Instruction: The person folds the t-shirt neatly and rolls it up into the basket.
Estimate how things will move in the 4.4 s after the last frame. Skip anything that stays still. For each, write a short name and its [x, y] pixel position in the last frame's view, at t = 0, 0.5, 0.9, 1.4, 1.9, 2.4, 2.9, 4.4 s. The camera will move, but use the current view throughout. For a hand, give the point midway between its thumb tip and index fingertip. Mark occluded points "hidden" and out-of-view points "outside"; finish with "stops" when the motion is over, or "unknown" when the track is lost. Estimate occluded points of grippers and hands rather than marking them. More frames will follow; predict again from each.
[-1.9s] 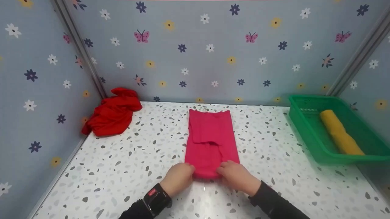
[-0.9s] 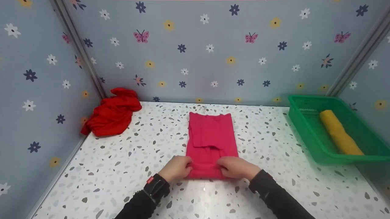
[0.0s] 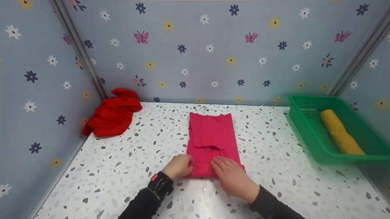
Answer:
left hand: [186, 165] [186, 164] [186, 164] [187, 168] [186, 167] [185, 173] [186, 168] [186, 166]
right hand: [211, 167] [215, 172] [215, 171] [215, 167] [217, 167] [222, 170] [221, 166] [214, 170]

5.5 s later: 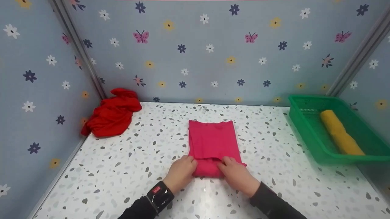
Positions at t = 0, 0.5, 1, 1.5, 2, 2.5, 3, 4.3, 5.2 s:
pink t-shirt: [213, 150] [213, 153] [213, 156] [213, 155] [213, 155] [214, 155] [214, 156] [216, 160] [215, 159]
right hand: [215, 165] [219, 171] [220, 168] [219, 165] [216, 165] [218, 171] [218, 169] [221, 170] [216, 164]

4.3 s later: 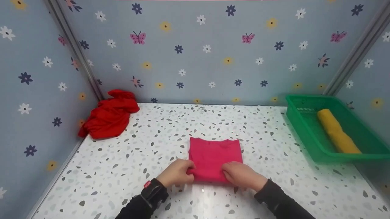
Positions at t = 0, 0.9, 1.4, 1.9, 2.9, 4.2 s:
left hand: [188, 172] [188, 168] [188, 167] [190, 167] [189, 174] [191, 163]
right hand: [219, 170] [214, 164] [216, 173] [216, 172] [220, 172] [216, 160]

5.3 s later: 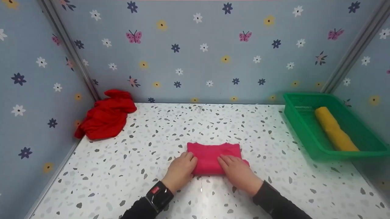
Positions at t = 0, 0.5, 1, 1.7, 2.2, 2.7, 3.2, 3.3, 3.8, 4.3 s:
pink t-shirt: [211, 160] [212, 162] [212, 169] [210, 169] [210, 169] [211, 168] [211, 168] [211, 168] [211, 174] [211, 172]
left hand: [189, 164] [187, 168] [185, 172] [188, 167] [187, 167] [190, 164] [192, 166] [192, 166] [190, 174] [191, 170]
right hand: [216, 162] [217, 165] [221, 169] [218, 163] [217, 163] [219, 164] [218, 162] [218, 163] [218, 169] [221, 168]

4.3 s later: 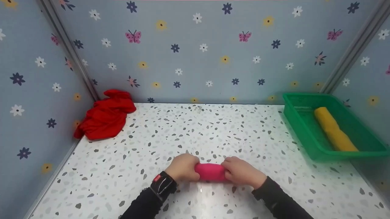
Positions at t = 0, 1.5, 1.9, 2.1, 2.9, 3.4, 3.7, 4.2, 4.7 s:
pink t-shirt: [211, 172] [208, 172] [208, 173] [208, 173] [230, 169] [255, 161] [277, 151] [304, 141] [316, 126]
left hand: [191, 170] [191, 171] [191, 172] [191, 172] [184, 166] [175, 168] [173, 168] [171, 168] [168, 167]
right hand: [220, 168] [211, 173] [211, 173] [211, 173] [229, 169] [249, 161] [272, 150] [298, 136] [311, 123]

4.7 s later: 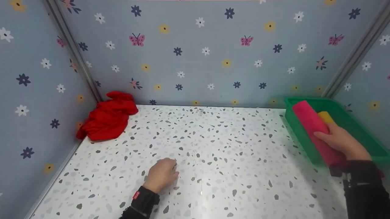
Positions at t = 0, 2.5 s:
right hand: [312, 127] [306, 131]

